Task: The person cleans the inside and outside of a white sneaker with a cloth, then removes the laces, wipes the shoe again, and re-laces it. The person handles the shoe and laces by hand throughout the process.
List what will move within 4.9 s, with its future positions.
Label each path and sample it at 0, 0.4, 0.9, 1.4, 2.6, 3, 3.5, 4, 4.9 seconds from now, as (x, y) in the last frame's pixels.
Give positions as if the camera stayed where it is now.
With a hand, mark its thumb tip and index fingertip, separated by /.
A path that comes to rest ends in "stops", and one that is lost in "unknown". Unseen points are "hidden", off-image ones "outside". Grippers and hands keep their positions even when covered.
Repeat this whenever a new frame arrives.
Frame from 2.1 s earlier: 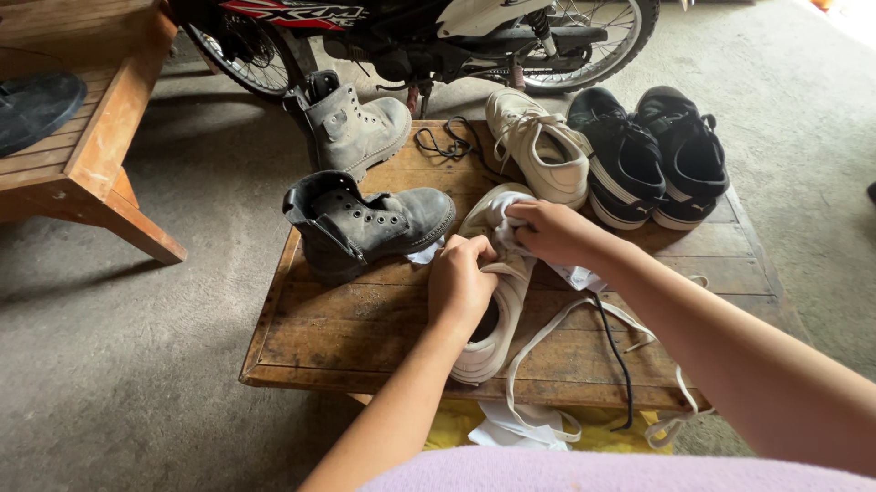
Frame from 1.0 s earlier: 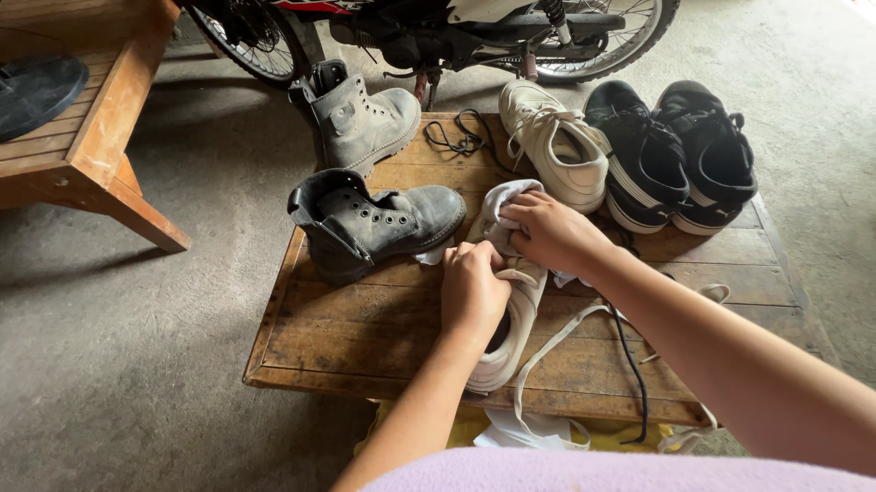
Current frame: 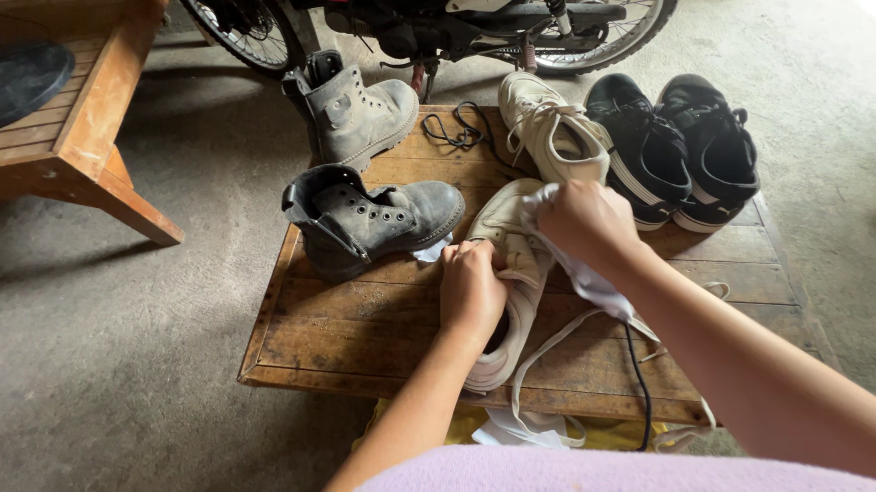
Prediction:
white sneaker: (509, 283) (507, 281) (510, 286) (513, 291) (477, 286) (472, 286) (484, 267) (488, 263) (497, 280)
white cleaning cloth: (572, 262) (519, 198) (552, 254) (570, 286) (519, 300) (549, 267) (535, 321) (532, 354) (558, 354)
left hand: (489, 271)/(494, 261) (504, 271)/(497, 268) (494, 266)/(492, 262) (485, 252)/(476, 250) (469, 261)/(478, 266) (467, 262)/(474, 268) (473, 233)/(478, 240) (476, 240)/(480, 242) (505, 251)/(492, 254)
right hand: (538, 198)/(561, 224) (503, 199)/(508, 188) (540, 216)/(552, 205) (555, 242)/(547, 242) (514, 321)/(499, 295) (524, 220)/(521, 205) (538, 332)/(528, 316) (532, 397)/(502, 379) (558, 333)/(536, 315)

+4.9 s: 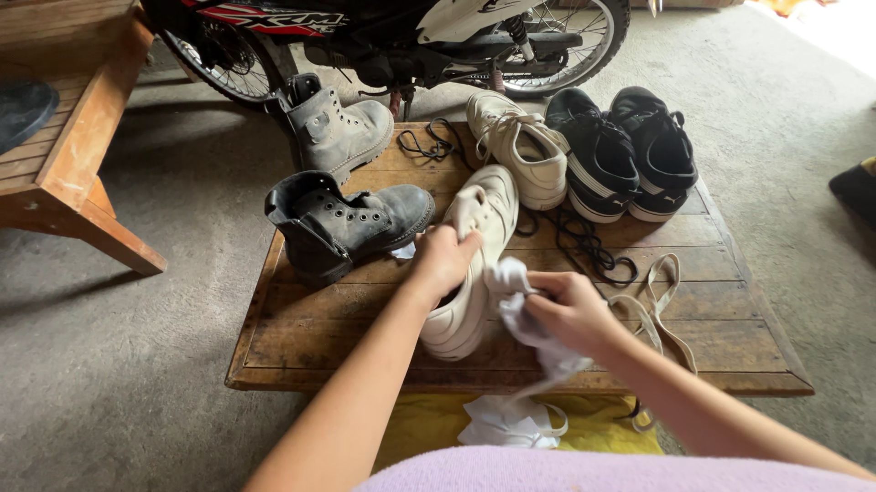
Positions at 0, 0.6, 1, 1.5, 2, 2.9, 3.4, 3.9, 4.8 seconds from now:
white sneaker: (475, 262) (473, 248) (466, 241) (474, 262) (473, 267) (474, 265) (465, 272) stops
white cleaning cloth: (531, 317) (539, 243) (543, 242) (526, 230) (525, 230) (485, 212) (559, 261) (560, 257) (516, 308)
left hand: (481, 234)/(470, 240) (507, 284)/(491, 273) (499, 279)/(491, 279) (461, 267)/(441, 255) (440, 283)/(439, 264) (435, 260)/(449, 239) (418, 268)/(428, 245) (440, 254)/(427, 242) (475, 313)/(471, 293)
right hand: (530, 298)/(510, 285) (504, 206)/(497, 197) (500, 203)/(491, 200) (511, 217)/(504, 206) (499, 194)/(480, 182) (474, 229)/(464, 210) (513, 216)/(525, 211) (564, 193)/(548, 207) (497, 299)/(496, 267)

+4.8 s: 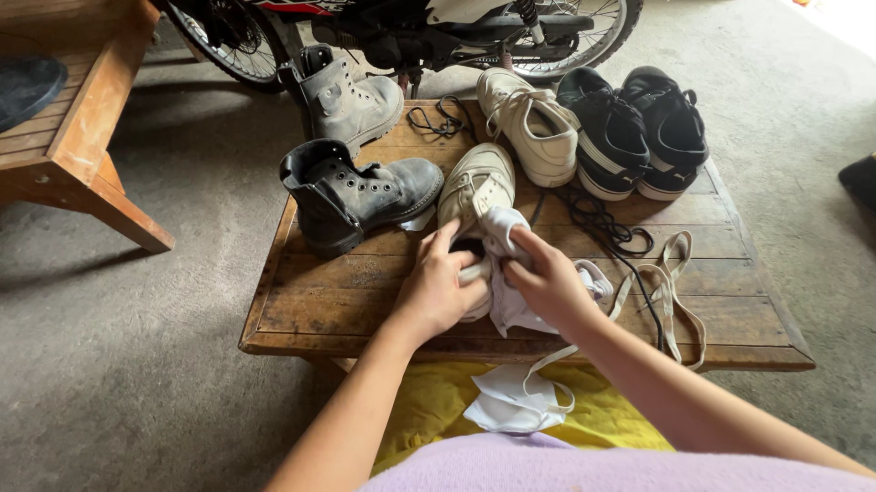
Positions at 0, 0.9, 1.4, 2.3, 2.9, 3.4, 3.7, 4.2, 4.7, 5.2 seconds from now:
white sneaker: (475, 219) (495, 202) (507, 213) (505, 236) stops
white cleaning cloth: (523, 276) (537, 269) (608, 231) (598, 250) (610, 250) (615, 228) (556, 244) (552, 252) (566, 252) (577, 267)
white shoelace: (660, 294) (660, 294) (660, 294) (533, 309) (559, 201) (554, 270) (636, 302) (635, 305) (544, 286) (560, 298)
left hand: (483, 280)/(479, 261) (477, 251)/(480, 243) (514, 294)/(498, 248) (567, 256)/(569, 247) (487, 205)/(494, 213) (491, 222)/(498, 213) (516, 198)/(532, 183) (513, 186)/(522, 177) (457, 157)/(462, 162) (510, 199)/(504, 194)
right hand: (505, 266)/(504, 236) (544, 286)/(517, 264) (614, 192)/(606, 166) (594, 205)/(576, 192) (603, 213)/(591, 203) (661, 160)/(617, 171) (584, 160)/(535, 171) (537, 195)/(517, 190) (551, 205)/(530, 192) (565, 219)/(543, 211)

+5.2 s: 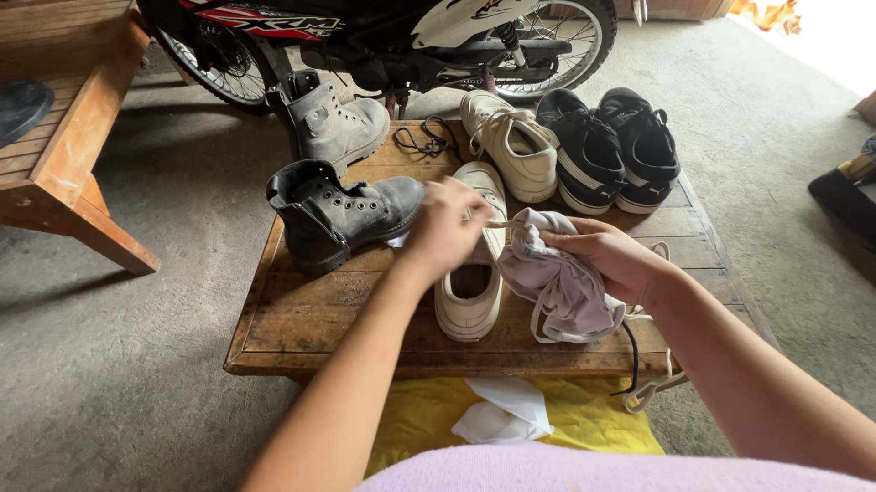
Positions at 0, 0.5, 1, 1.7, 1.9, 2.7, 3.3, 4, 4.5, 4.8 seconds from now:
white cleaning cloth: (558, 277) (555, 264) (570, 249) (555, 252) stops
white shoelace: (538, 307) (545, 301) (581, 302) (584, 315) (578, 313) (571, 313) (570, 315) (497, 202) (504, 214) (496, 205)
left hand: (492, 213)/(486, 209) (496, 210)/(502, 211) (406, 193)/(410, 205) (503, 197)/(501, 217) (471, 188)/(475, 203) (503, 202)/(495, 209) (500, 202)/(500, 210) (421, 193)/(428, 203) (506, 204)/(504, 206) (471, 187)/(474, 199)
right hand: (545, 231)/(525, 224) (535, 211)/(519, 213) (551, 202)/(535, 200) (526, 201)/(511, 202) (523, 203)/(508, 201) (528, 201)/(516, 200) (517, 199)/(503, 199) (532, 191)/(522, 192) (515, 203)/(504, 207) (525, 202)/(515, 205)

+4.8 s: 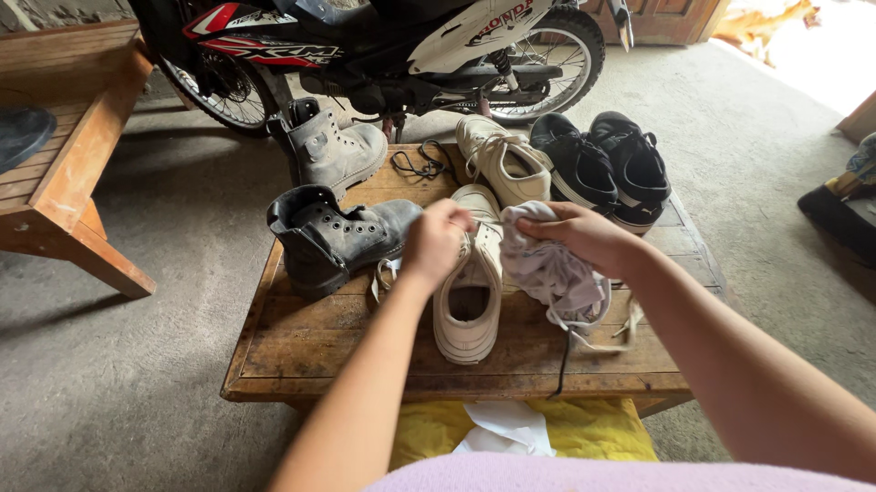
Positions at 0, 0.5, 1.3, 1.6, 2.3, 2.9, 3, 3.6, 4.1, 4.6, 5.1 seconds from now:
white cleaning cloth: (554, 268) (565, 268) (561, 265) (571, 268) (558, 269) (583, 266) (580, 266) (554, 267) (568, 274) (582, 280) (591, 279)
white shoelace: (493, 227) (493, 234) (484, 215) (490, 228) (402, 280) (472, 220) (481, 228) (402, 271) (434, 226) (421, 250) (411, 259)
left hand: (468, 209)/(471, 221) (459, 219)/(463, 218) (441, 198)/(446, 218) (437, 215)/(443, 232) (510, 227)/(506, 224) (415, 208)/(411, 217) (442, 210)/(437, 210) (495, 212)/(495, 223) (389, 200)/(401, 215) (366, 201)/(376, 215) (392, 205)/(403, 222)
right hand: (521, 224)/(511, 226) (531, 221)/(520, 220) (530, 220)/(523, 222) (542, 221)/(532, 222) (521, 221)/(510, 222) (556, 224)/(549, 225) (550, 225)/(544, 227) (513, 223)/(500, 225) (535, 234)/(528, 235) (553, 246)/(549, 248) (559, 239)/(593, 221)

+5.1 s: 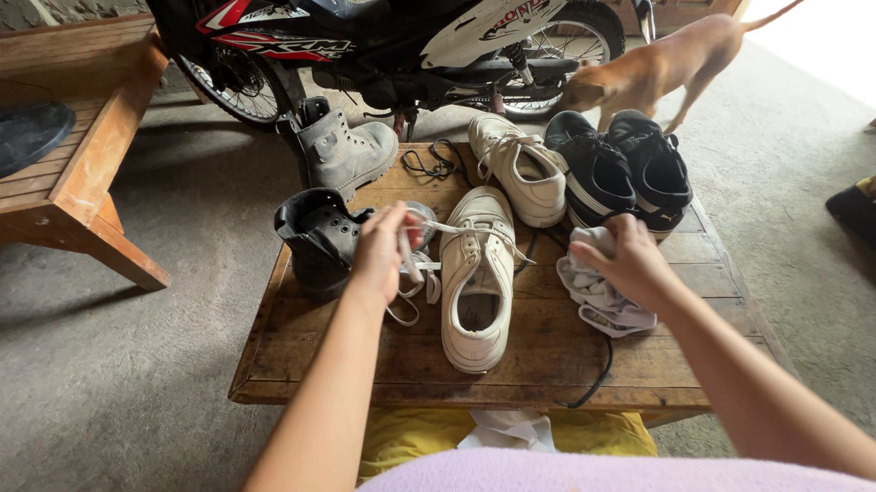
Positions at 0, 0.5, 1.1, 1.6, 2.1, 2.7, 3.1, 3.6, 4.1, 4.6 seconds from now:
white sneaker: (478, 279) (478, 279) (478, 279) (485, 280) (494, 280) (505, 266) (505, 264) (505, 266) (505, 266) (502, 272)
white cleaning cloth: (602, 284) (572, 304) stops
white shoelace: (418, 260) (415, 279) (433, 292) (473, 313) (478, 321) (488, 324) stops
left hand: (399, 204)/(410, 222) (518, 264)/(515, 272) (531, 343)/(516, 345) (484, 246)/(472, 242) (504, 258)/(502, 243) (519, 256)/(517, 248) (516, 253)/(514, 247) (517, 257)/(516, 247) (516, 258)/(517, 244) (510, 248)/(514, 246)
right hand: (570, 242)/(606, 224) (539, 255)/(509, 262) (575, 252)/(557, 251) (562, 245)/(548, 247) (557, 239)/(552, 243) (532, 251)/(535, 253) (527, 249)/(531, 251) (541, 240)/(541, 244) (539, 238)/(541, 241) (524, 236)/(526, 235)

